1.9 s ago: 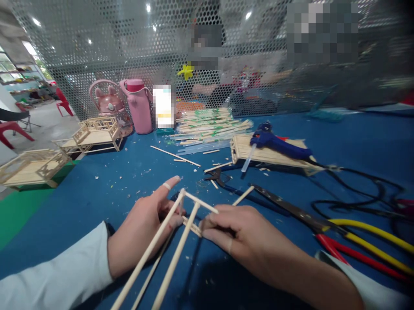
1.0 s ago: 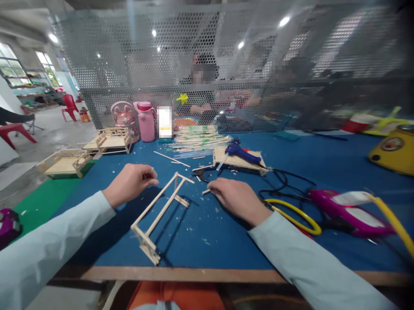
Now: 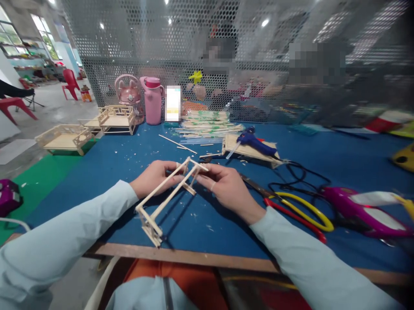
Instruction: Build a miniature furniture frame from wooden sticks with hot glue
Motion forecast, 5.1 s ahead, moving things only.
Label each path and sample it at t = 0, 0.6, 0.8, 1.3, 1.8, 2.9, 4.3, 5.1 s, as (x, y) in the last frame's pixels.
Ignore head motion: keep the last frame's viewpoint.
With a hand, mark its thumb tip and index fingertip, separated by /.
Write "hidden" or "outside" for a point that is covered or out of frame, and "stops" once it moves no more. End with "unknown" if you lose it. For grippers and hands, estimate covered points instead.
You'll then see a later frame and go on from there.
wooden stick frame: (167, 196) (165, 196) (165, 196) (166, 197) (163, 183) (157, 164) stops
short wooden stick: (195, 177) (193, 176) (194, 177) (197, 176) (213, 164) (217, 172) (209, 196) (208, 209)
red and yellow handled scissors: (268, 196) (268, 196) (268, 196) (268, 196) (268, 196) (268, 196) (283, 211) (248, 195)
left hand: (187, 178)/(193, 174) (184, 177)/(191, 176) (185, 178)/(191, 176) (173, 180)/(165, 185) (167, 183)/(155, 191) (235, 280)/(232, 274) (220, 204)/(216, 198) (219, 214)/(206, 185)
right hand: (193, 177)/(189, 172) (193, 176)/(189, 172) (193, 176)/(188, 172) (197, 172)/(195, 169) (209, 161)/(209, 162) (214, 174)/(212, 174) (289, 220)/(276, 203) (252, 205)/(246, 189)

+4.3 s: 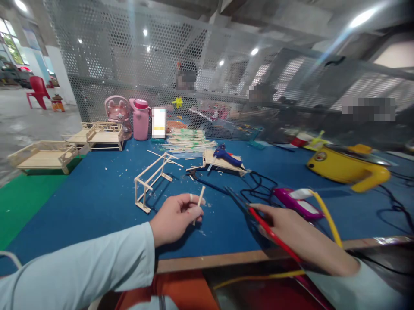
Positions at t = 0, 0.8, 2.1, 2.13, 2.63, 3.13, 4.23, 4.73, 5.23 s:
short wooden stick: (199, 204) (199, 215) (183, 190) (184, 190) (187, 191) (176, 181) (196, 193) (199, 202) (211, 201)
red and yellow handled scissors: (251, 210) (226, 200) (229, 218) stops
dark blue cutting pliers: (199, 179) (199, 179) (199, 179) (201, 174) (198, 174) (222, 162) (226, 204) (229, 174) (252, 172)
left hand: (208, 210)/(204, 205) (208, 219)/(195, 195) (189, 189)/(188, 202) (190, 190)/(188, 204) (193, 191)/(191, 203) (179, 183)/(182, 193) (194, 192)/(203, 197) (204, 204)/(208, 207) (205, 200)/(208, 217)
right hand: (256, 217)/(246, 205) (229, 208)/(224, 195) (210, 185)/(206, 179) (210, 185)/(207, 177) (207, 182)/(206, 188) (234, 180)/(238, 188) (238, 227)/(214, 193) (208, 189)/(205, 183) (222, 184)/(221, 176)

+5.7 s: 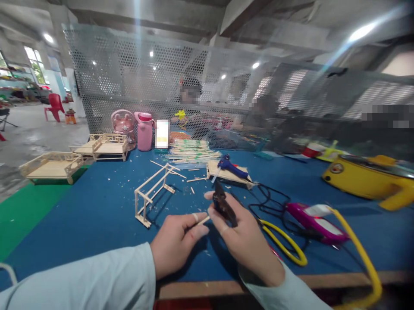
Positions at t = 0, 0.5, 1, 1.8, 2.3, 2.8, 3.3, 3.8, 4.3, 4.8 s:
short wooden stick: (202, 222) (197, 212) (196, 213) (206, 224) (196, 213) (197, 213) (196, 216) (195, 216) (195, 216) (202, 219)
dark blue cutting pliers: (222, 202) (216, 219) (215, 216) (217, 218) (214, 216) (213, 216) (212, 217) (212, 219) (215, 221) (222, 229)
left hand: (207, 224)/(219, 225) (203, 212)/(205, 218) (201, 213)/(204, 215) (206, 226)/(210, 243) (196, 211)/(198, 230) (197, 212)/(197, 233) (198, 214)/(195, 237) (198, 216)/(195, 237) (198, 215)/(199, 234) (203, 219)/(206, 241)
right hand: (210, 206)/(202, 196) (212, 228)/(206, 209) (213, 229)/(208, 207) (225, 221)/(214, 206) (231, 236)/(206, 202) (233, 236)/(207, 200) (232, 237)/(207, 201) (233, 236)/(207, 209) (234, 237)/(207, 212) (242, 267)/(215, 249)

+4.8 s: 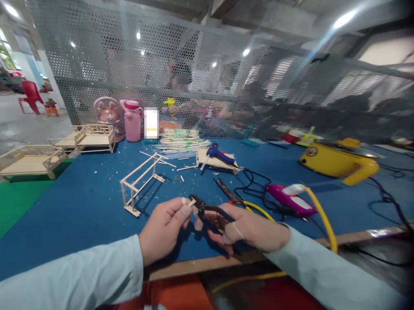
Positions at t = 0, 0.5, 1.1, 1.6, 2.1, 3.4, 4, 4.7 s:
short wooden stick: (191, 204) (185, 198) (177, 204) (181, 205) (184, 199) (185, 205) (190, 202) (189, 206)
red and yellow handled scissors: (235, 201) (235, 201) (235, 201) (234, 200) hidden (206, 214) (206, 211) (207, 215)
dark blue cutting pliers: (207, 211) (204, 196) (193, 179) (194, 182) stops
left hand: (191, 204)/(194, 224) (187, 195)/(189, 214) (186, 194)/(186, 193) (188, 197)/(189, 193) (193, 201)/(193, 197) (190, 208)/(197, 209) (189, 209)/(196, 203) (191, 210)/(198, 210)
right hand: (227, 244)/(203, 230) (221, 226)/(200, 205) (192, 182)/(201, 171) (249, 219)/(239, 199) unknown

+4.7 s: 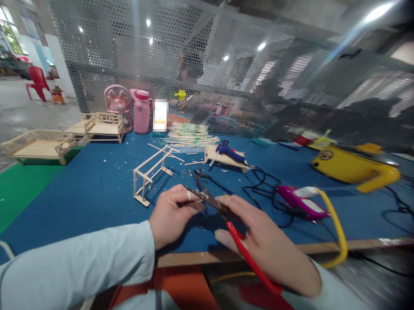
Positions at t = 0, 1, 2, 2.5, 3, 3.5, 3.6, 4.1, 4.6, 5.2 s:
wooden stick frame: (152, 173) (152, 173) (152, 173) (152, 173) (152, 173) (151, 174) (146, 176) (155, 185) stops
short wooden stick: (199, 201) (185, 195) (185, 191) (193, 185) (178, 160) (182, 160) (182, 161) (175, 167) stops
red and yellow handled scissors: (222, 210) (243, 193) stops
left hand: (202, 205)/(209, 205) (197, 196)/(197, 190) (196, 189)/(197, 198) (203, 195)/(202, 171) (125, 122)/(125, 111) (167, 167)/(168, 167) (167, 167)/(167, 170) (166, 170)/(171, 169) stops
right hand: (212, 226)/(210, 209) (249, 200)/(245, 192) (251, 202)/(249, 193) (191, 186)/(183, 179) (179, 156)/(179, 155) (182, 157)/(181, 155) (182, 158)/(180, 154) (176, 163)/(173, 162) stops

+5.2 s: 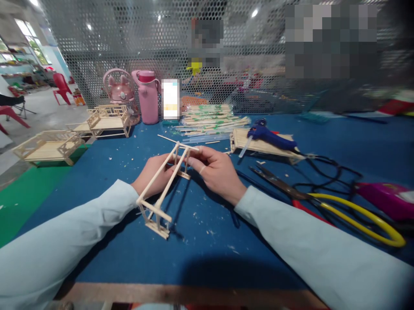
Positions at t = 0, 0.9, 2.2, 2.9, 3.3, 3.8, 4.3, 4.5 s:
wooden stick frame: (164, 184) (160, 183) (173, 160) (177, 155) stops
short wooden stick: (187, 163) (197, 156) (205, 175) (196, 182) (193, 178) (191, 172) stops
right hand: (186, 159)/(182, 157) (196, 150)/(197, 149) (203, 170)/(203, 176) (198, 179)/(197, 180) (193, 177)/(190, 181) (194, 174)/(189, 166) (191, 175)/(186, 175) (191, 176)/(186, 175)

